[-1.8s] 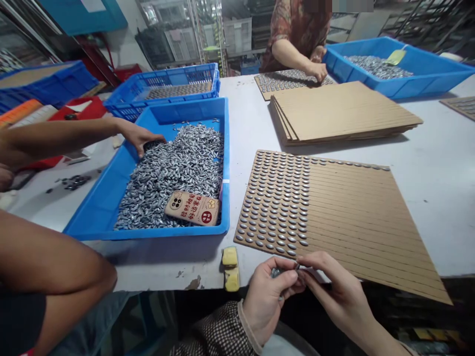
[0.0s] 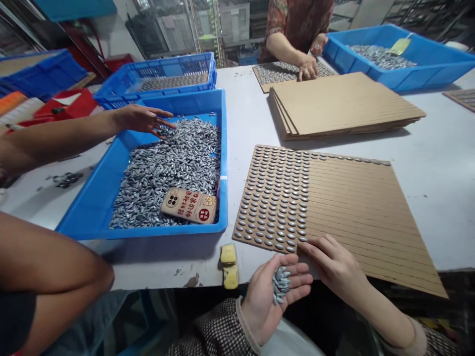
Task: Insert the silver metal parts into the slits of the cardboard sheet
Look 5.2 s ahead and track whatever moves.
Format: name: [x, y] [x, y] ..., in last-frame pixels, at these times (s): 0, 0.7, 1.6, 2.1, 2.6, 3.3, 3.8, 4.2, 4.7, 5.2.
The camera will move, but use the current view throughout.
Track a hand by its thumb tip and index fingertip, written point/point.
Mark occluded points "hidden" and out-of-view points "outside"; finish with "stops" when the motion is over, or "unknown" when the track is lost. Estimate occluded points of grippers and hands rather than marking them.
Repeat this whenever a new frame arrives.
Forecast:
handful of silver metal parts: [281, 285] [283, 287] [287, 294] [285, 296] [286, 295] [296, 293] [295, 278] [305, 297] [286, 289] [290, 296]
silver oval metal part: hidden hidden [302, 270] [300, 251] [309, 254] hidden hidden hidden hidden hidden
silver oval metal part: hidden hidden hidden hidden hidden hidden [319, 280] [323, 276] [313, 256] [310, 255]
left hand: [279, 254]/[296, 259] [279, 256]/[297, 258] [297, 270]/[300, 273] [286, 270]/[294, 270] [291, 261]/[303, 266] [302, 262]/[315, 263] [318, 278]/[313, 280] [315, 266]/[317, 276] [292, 266]/[295, 263] [298, 267]/[304, 265]
right hand: [311, 254]/[298, 247] [304, 282]/[293, 278] [313, 278]/[303, 271] [310, 260]/[299, 255] [317, 267]/[305, 256] [316, 290]/[301, 279] [330, 287]/[319, 287] [336, 282]/[324, 278] [326, 262]/[315, 258] [323, 262]/[312, 259]

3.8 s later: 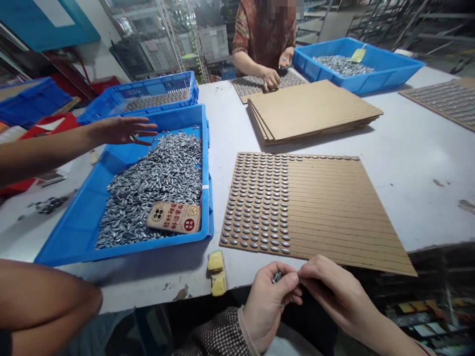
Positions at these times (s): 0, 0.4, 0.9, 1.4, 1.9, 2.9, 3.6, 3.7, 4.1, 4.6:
handful of silver metal parts: [278, 278] [287, 295] [270, 289] [274, 296] [275, 294] [283, 293] [283, 286] [283, 286] [279, 277] [285, 296]
silver oval metal part: [298, 276] [301, 272] [295, 254] [294, 253] [293, 253] [293, 246] stops
silver oval metal part: hidden hidden hidden hidden hidden hidden hidden [289, 266] [296, 271] [296, 243]
left hand: [297, 274]/[295, 277] [294, 263]/[297, 272] [275, 266]/[279, 263] [281, 266]/[288, 264] [284, 267]/[285, 269] [285, 271]/[289, 270] [284, 262]/[287, 265] [286, 261]/[289, 267] [297, 269]/[291, 270] [288, 270]/[297, 267]
right hand: [309, 282]/[299, 283] [314, 276]/[302, 274] [307, 259]/[297, 256] [305, 259]/[295, 257] [306, 260]/[294, 254] [304, 249]/[294, 248] [307, 266]/[293, 257] [304, 274]/[290, 265] [306, 280]/[299, 286] [309, 246]/[299, 245]

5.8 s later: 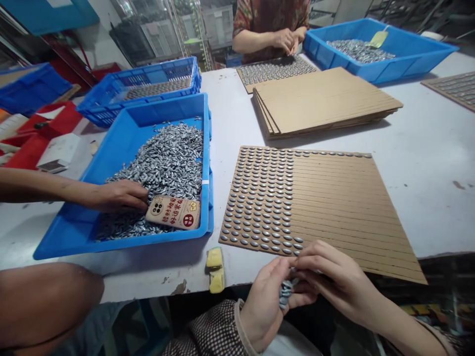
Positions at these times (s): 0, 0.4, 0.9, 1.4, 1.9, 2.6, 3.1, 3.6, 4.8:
handful of silver metal parts: [286, 292] [278, 288] [264, 284] [274, 291] [278, 282] [277, 263] [271, 285] [277, 282] [279, 282]
silver oval metal part: [292, 269] [297, 265] [309, 245] [294, 233] stops
silver oval metal part: hidden hidden hidden hidden hidden [298, 259] [295, 228] stops
left hand: [286, 258]/[305, 264] [296, 267]/[295, 267] [274, 265]/[280, 258] [275, 261]/[284, 264] [276, 250]/[296, 251] [296, 257]/[295, 264] [274, 261]/[282, 254] [274, 253]/[289, 257] [292, 260]/[294, 273]
right hand: [306, 278]/[292, 274] [309, 274]/[296, 269] [318, 257]/[307, 250] [304, 239]/[295, 236] [302, 264]/[286, 252] [312, 268]/[299, 269] [304, 229]/[297, 229] [305, 231]/[295, 229] [305, 273]/[291, 271]

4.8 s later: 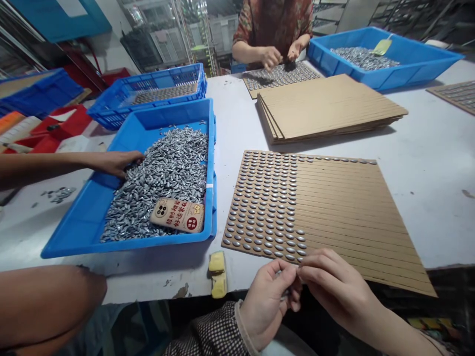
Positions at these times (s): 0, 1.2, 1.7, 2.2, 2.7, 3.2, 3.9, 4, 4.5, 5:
handful of silver metal parts: [283, 289] hidden hidden [270, 268] [270, 264] [266, 268] [277, 264] [279, 264] [277, 253] [260, 255]
silver oval metal part: [298, 271] [297, 226] stops
silver oval metal part: hidden hidden [294, 275] [293, 263] [293, 253] [297, 219] stops
silver oval metal part: hidden hidden hidden hidden hidden hidden hidden hidden [297, 244] [307, 218]
left hand: [296, 267]/[298, 279] [292, 268]/[295, 265] [293, 273]/[292, 271] [293, 263]/[287, 260] [293, 259]/[287, 252] [271, 252]/[270, 247] [268, 235]/[288, 235] [270, 235]/[293, 236] [295, 246]/[295, 251] [265, 234]/[278, 233]
right hand: [310, 280]/[295, 278] [303, 225]/[300, 228] [301, 224]/[300, 229] [303, 242]/[296, 241] [303, 256]/[295, 256] [306, 222]/[297, 223] [300, 257]/[285, 248] [298, 261]/[282, 256] [309, 254]/[297, 248] [318, 220]/[307, 219]

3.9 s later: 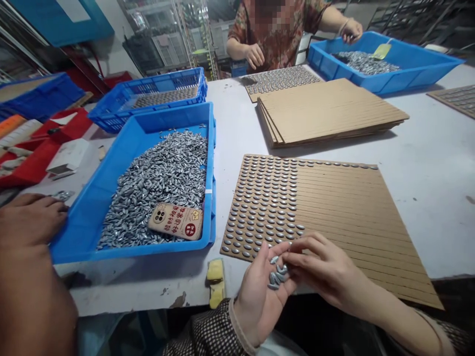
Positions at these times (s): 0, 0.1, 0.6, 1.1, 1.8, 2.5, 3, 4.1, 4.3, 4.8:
handful of silver metal parts: [278, 274] [279, 274] [278, 263] [260, 265] [282, 283] [284, 280] [281, 271] [273, 254] [274, 253] [267, 247]
silver oval metal part: hidden hidden [298, 254] [309, 226] [300, 222] [302, 220] hidden hidden hidden hidden
silver oval metal part: hidden hidden hidden hidden hidden [299, 256] [299, 217] [301, 217] [301, 217] hidden
silver oval metal part: hidden hidden hidden hidden hidden hidden hidden [293, 250] [295, 246] [301, 212]
left hand: [269, 244]/[289, 244] [271, 243]/[295, 244] [296, 256]/[297, 261] [266, 243]/[279, 242] [283, 253]/[288, 261] [296, 252]/[294, 264] [280, 246]/[282, 247] [296, 252]/[290, 247] [299, 250]/[292, 249] [269, 237]/[271, 227]
right hand: [302, 267]/[286, 258] [300, 272]/[283, 266] [311, 264]/[299, 258] [320, 228]/[309, 227] [309, 224]/[298, 223] [314, 272]/[295, 267] [310, 218]/[303, 219] [310, 225]/[301, 222] [305, 250]/[297, 250] [310, 212]/[302, 212]

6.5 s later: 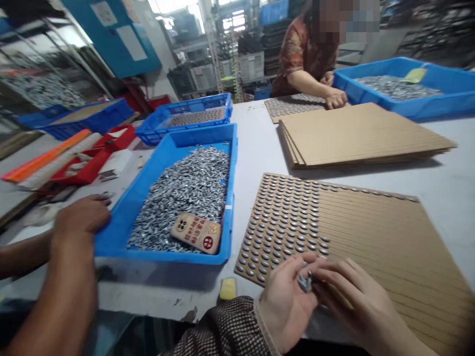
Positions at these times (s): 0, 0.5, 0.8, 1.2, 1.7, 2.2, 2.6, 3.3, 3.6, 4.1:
handful of silver metal parts: [305, 282] [297, 276] [292, 272] [293, 266] [295, 259] [290, 255] [283, 241] [295, 252] [299, 253] hidden
silver oval metal part: [311, 274] [320, 254] [324, 244] [329, 233] [324, 231] [325, 228] hidden hidden hidden hidden
silver oval metal part: hidden hidden hidden hidden [319, 256] [316, 253] [328, 226] [324, 222] stops

